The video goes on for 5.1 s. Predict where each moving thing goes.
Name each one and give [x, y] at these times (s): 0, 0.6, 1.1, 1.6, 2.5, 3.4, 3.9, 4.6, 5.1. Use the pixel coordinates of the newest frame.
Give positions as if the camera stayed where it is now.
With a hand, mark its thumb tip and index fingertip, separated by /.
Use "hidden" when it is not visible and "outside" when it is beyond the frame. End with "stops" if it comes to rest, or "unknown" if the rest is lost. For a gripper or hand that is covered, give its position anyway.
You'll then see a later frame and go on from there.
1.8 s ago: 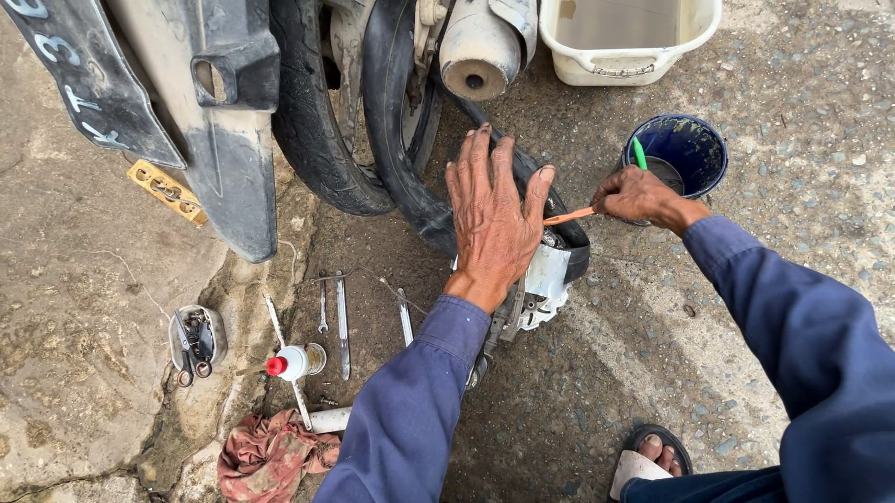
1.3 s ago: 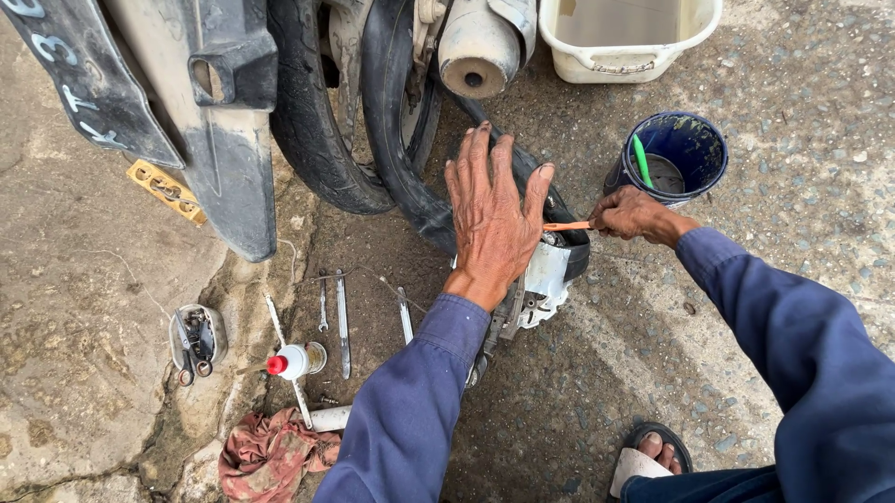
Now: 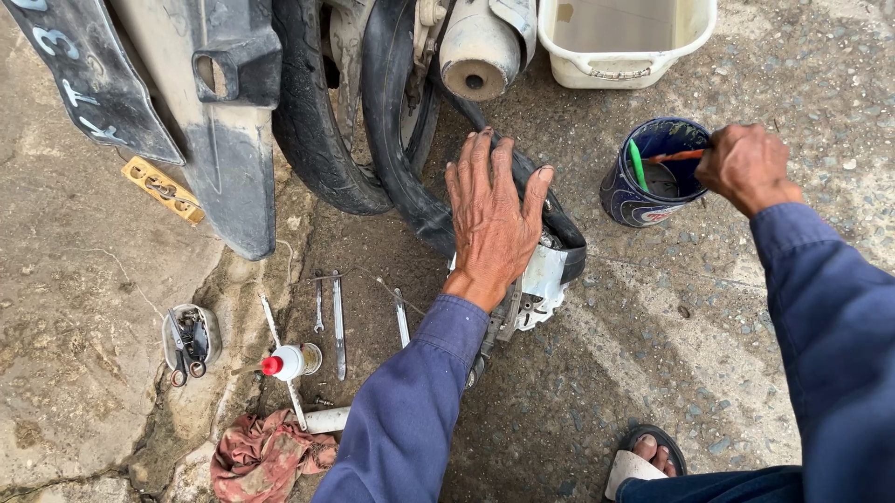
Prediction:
orange toothbrush: [681, 155] [677, 163] [647, 190] [561, 226] [600, 196] [714, 126] [675, 145] stops
left hand: [545, 175]/[507, 141] [546, 176]/[508, 142] [547, 175]/[508, 142] [547, 175]/[508, 143] [547, 175]/[510, 143] [546, 174]/[509, 142] [544, 173]/[507, 142] [544, 173]/[508, 143] [470, 303]/[455, 257]
right hand: [701, 153]/[712, 167] [702, 160]/[707, 169] [705, 154]/[694, 158] [575, 219]/[571, 217] [648, 162]/[637, 161] [634, 153]/[637, 148] [585, 177]/[588, 173] [553, 202]/[566, 197] [564, 270]/[567, 267]

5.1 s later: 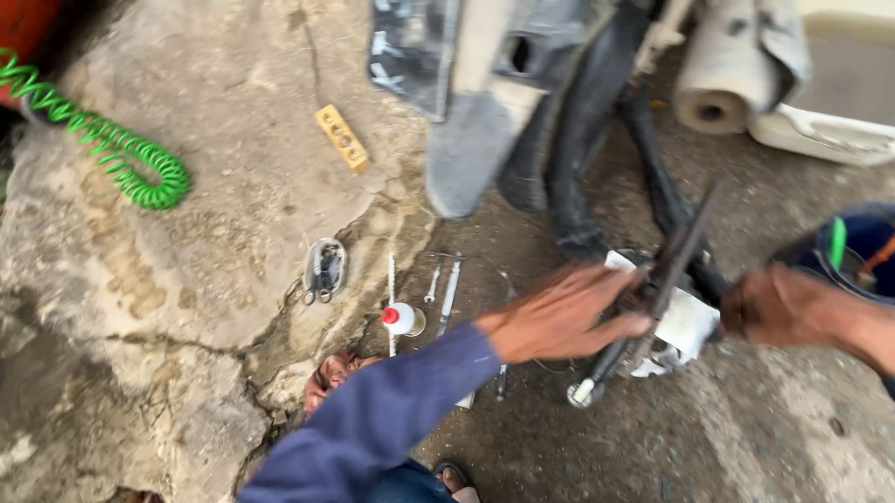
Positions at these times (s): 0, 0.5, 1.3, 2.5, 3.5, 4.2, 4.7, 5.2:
thin gray power cord with plug: [445, 253] [445, 253] [445, 253] [451, 221] [393, 246] stops
left hand: [642, 324]/[630, 275] [319, 281]/[313, 272] [268, 248]/[242, 239] [285, 257]/[259, 250] [270, 235]/[248, 232] [472, 268]/[458, 225] [510, 210]/[478, 194] [553, 172]/[483, 142]
right hand: [721, 327]/[722, 326] [493, 365]/[495, 353] [346, 153]/[350, 129] [349, 164]/[370, 151] [311, 300]/[302, 285] [847, 64]/[826, 68] outside [874, 190]/[876, 173]

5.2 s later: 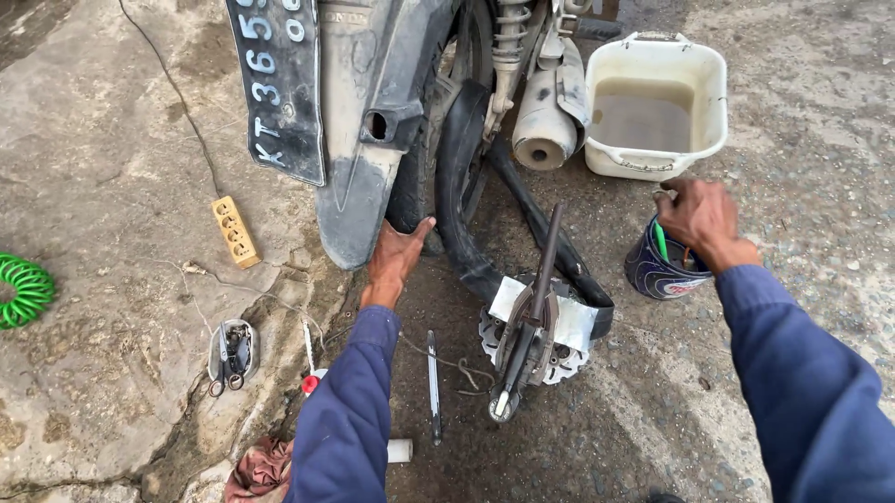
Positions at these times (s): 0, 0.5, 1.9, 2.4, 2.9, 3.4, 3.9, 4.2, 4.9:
thin gray power cord with plug: [308, 316] [308, 316] [308, 316] [308, 316] [308, 316] [320, 331] [323, 331] [341, 296] [325, 312]
left hand: [438, 217]/[374, 201] [440, 218]/[377, 202] [436, 223]/[374, 200] [437, 223]/[373, 200] [438, 221]/[375, 202] [456, 389]/[437, 369] [398, 354]/[398, 352] [343, 317]/[345, 314] [502, 271]/[491, 256]
right hand: [664, 196]/[663, 184] [669, 205]/[669, 193] [667, 208]/[665, 200] [672, 208]/[668, 201] [672, 209]/[669, 201] [647, 193]/[646, 192] [635, 191]/[635, 187] [643, 191]/[646, 187] [622, 195]/[618, 190]

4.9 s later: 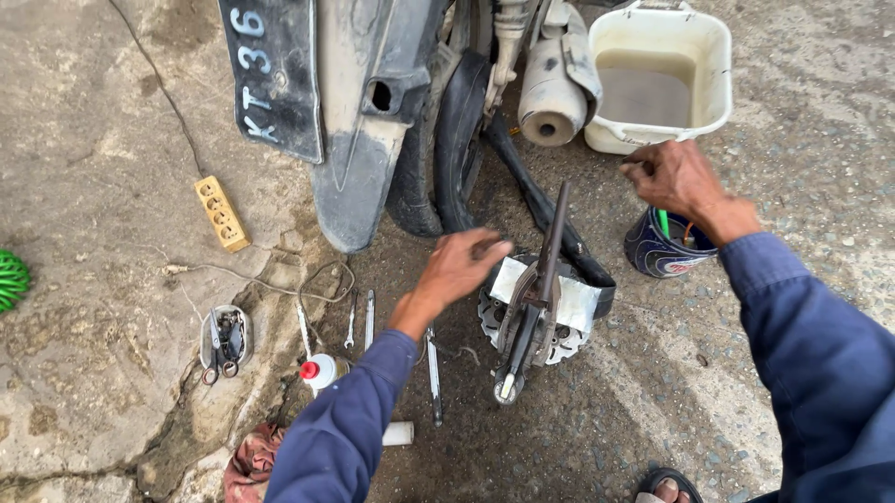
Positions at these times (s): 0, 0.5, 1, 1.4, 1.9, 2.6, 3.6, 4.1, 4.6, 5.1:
left hand: [508, 253]/[494, 236] [555, 280]/[547, 216] [558, 277]/[544, 224] stops
right hand: [630, 172]/[625, 166] [562, 189]/[566, 185] [535, 198]/[544, 210] stops

